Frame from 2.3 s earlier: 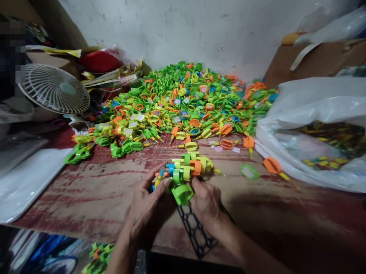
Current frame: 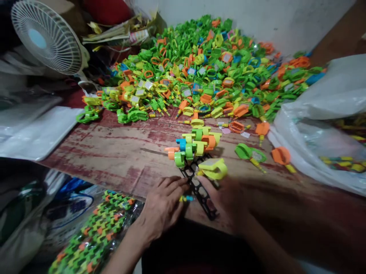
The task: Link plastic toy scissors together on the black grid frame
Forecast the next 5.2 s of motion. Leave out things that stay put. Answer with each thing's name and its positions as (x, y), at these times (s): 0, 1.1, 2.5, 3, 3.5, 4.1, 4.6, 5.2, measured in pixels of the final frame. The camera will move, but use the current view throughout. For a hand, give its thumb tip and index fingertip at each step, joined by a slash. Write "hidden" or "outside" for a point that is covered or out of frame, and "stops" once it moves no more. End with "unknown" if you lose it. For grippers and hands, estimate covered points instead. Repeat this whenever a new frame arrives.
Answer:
black plastic grid frame: (201, 190) (209, 178) (208, 185) (212, 190) (209, 191) (213, 181) (219, 187) (219, 187)
blue toy scissors: (184, 199) (159, 187) (235, 164) (212, 165) (199, 166) (200, 160) (205, 159) (205, 159)
green toy scissors: (244, 152) (244, 152) (244, 152) (244, 152) (244, 152) (244, 152) (245, 152) (227, 166)
yellow toy scissors: (214, 169) (192, 169) (189, 167) (189, 167) (189, 167) (189, 167) hidden hidden
left hand: (180, 196)/(191, 189) (181, 181)/(180, 175) (172, 183)/(173, 162) (186, 175)/(194, 160) (189, 175)/(196, 159) (198, 159)/(197, 138) (199, 158)/(192, 133) (205, 157)/(204, 137)
right hand: (203, 175)/(199, 178) (193, 175)/(189, 176) (220, 183)/(216, 180) (205, 171)/(199, 173) (201, 173)/(195, 167) (201, 172)/(191, 169) (257, 164)/(251, 163) (215, 168)/(210, 170)

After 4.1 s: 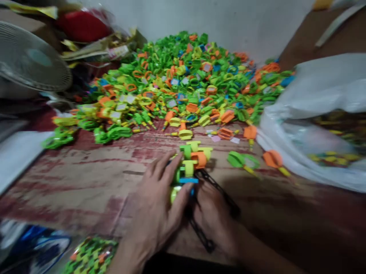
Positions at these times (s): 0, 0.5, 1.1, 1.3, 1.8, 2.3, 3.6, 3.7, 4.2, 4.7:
black plastic grid frame: (207, 209) (215, 222) (215, 222) (211, 225) (210, 225) (208, 224) (200, 209) stops
green toy scissors: (237, 160) (238, 163) (221, 184) (208, 184) (205, 185) (201, 178) (176, 177) stops
orange toy scissors: (226, 133) (226, 133) (226, 133) (226, 133) (226, 133) (226, 133) (207, 152) (211, 168) (222, 169) (222, 169)
left hand: (187, 183)/(184, 157) (188, 182)/(177, 151) (195, 180)/(192, 153) (195, 180)/(191, 154) (192, 180)/(191, 156) (200, 179)/(194, 150) (185, 178)/(184, 149) (185, 178)/(184, 149) (192, 179)/(186, 142) (179, 178)/(193, 156)
right hand: (194, 194)/(182, 192) (251, 175)/(246, 174) (209, 187)/(204, 190) (204, 188)/(197, 190) (203, 188)/(198, 191) (202, 189)/(192, 189) (223, 134)/(217, 133) (231, 150)/(223, 148) (231, 174)/(225, 173) (262, 147)/(256, 150)

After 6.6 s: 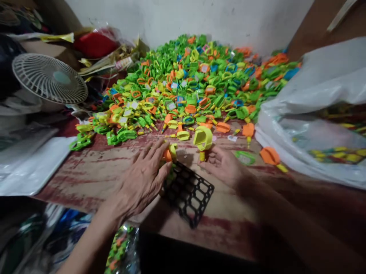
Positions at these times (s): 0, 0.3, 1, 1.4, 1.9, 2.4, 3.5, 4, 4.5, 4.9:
black plastic grid frame: (188, 193) (188, 193) (189, 202) (184, 201) (184, 201) (184, 203) (186, 189) (186, 189) (186, 189) (186, 198)
yellow toy scissors: (202, 139) (195, 160) (179, 162) (179, 164) (179, 166) (177, 165) (173, 162) stops
blue toy scissors: hidden hidden hidden hidden hidden hidden hidden (190, 102) (211, 119) (240, 144)
left hand: (170, 161)/(170, 144) (174, 169)/(167, 142) (176, 167)/(168, 144) (172, 154)/(174, 139) (178, 154)/(178, 141) (178, 159)/(178, 143) (182, 165)/(177, 142) (178, 160)/(178, 140) stops
right hand: (200, 164)/(197, 156) (188, 168)/(185, 170) (185, 173)/(180, 177) (184, 173)/(176, 174) (181, 173)/(175, 171) (180, 174)/(173, 170) (196, 118)/(189, 115) (203, 108)/(201, 108) unknown

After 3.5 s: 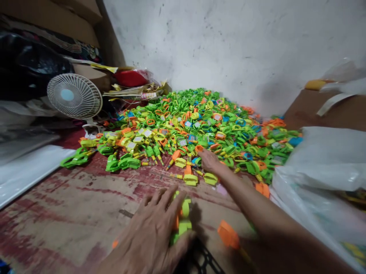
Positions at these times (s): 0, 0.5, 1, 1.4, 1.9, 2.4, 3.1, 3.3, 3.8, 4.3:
black plastic grid frame: (201, 260) (201, 260) (201, 260) outside outside outside outside outside stops
blue toy scissors: hidden (201, 142) (222, 167) (256, 208) stops
left hand: (190, 230)/(187, 191) (187, 223)/(189, 191) (187, 219)/(189, 194) (188, 221)/(189, 195) (189, 224)/(189, 197) (200, 206)/(204, 199) (196, 201)/(203, 191) (117, 189)/(134, 172) (155, 261)/(151, 236) (131, 236)/(143, 207)
right hand: (205, 161)/(198, 154) (215, 154)/(212, 153) unknown

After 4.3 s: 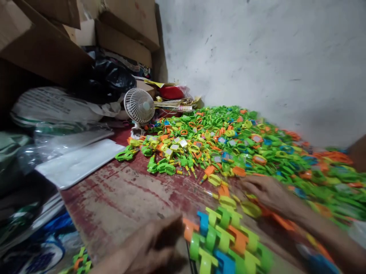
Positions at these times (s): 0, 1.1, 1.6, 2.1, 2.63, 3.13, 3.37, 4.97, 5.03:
green toy scissors: hidden (262, 188) (296, 259) outside outside outside outside outside outside
green toy scissors: hidden (155, 173) outside outside outside outside outside outside outside
left hand: (175, 245)/(185, 218) (163, 182)/(160, 181) outside outside outside outside outside outside/(200, 272) outside
right hand: (240, 183)/(242, 194) (277, 218)/(287, 224) outside outside outside outside outside outside outside

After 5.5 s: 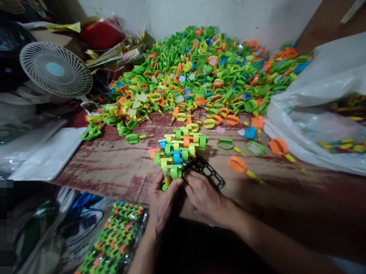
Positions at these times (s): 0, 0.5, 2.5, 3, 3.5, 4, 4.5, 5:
black plastic grid frame: (201, 171) (198, 181) (196, 188) (189, 189) (190, 189) (196, 176) (197, 180) (197, 180)
orange toy scissors: (238, 164) (236, 166) hidden (179, 167) (180, 164) (184, 165) stops
green toy scissors: (166, 183) (163, 183) (165, 185) (162, 182) (163, 181) (160, 197) (173, 232) (215, 194)
left hand: (179, 180)/(175, 174) (179, 178)/(173, 180) (179, 178)/(177, 168) (177, 175)/(176, 170) (179, 176)/(176, 166) (140, 183)/(158, 174) (171, 225)/(163, 191) (177, 166)/(180, 152)
right hand: (184, 183)/(176, 186) (258, 176)/(254, 178) unknown

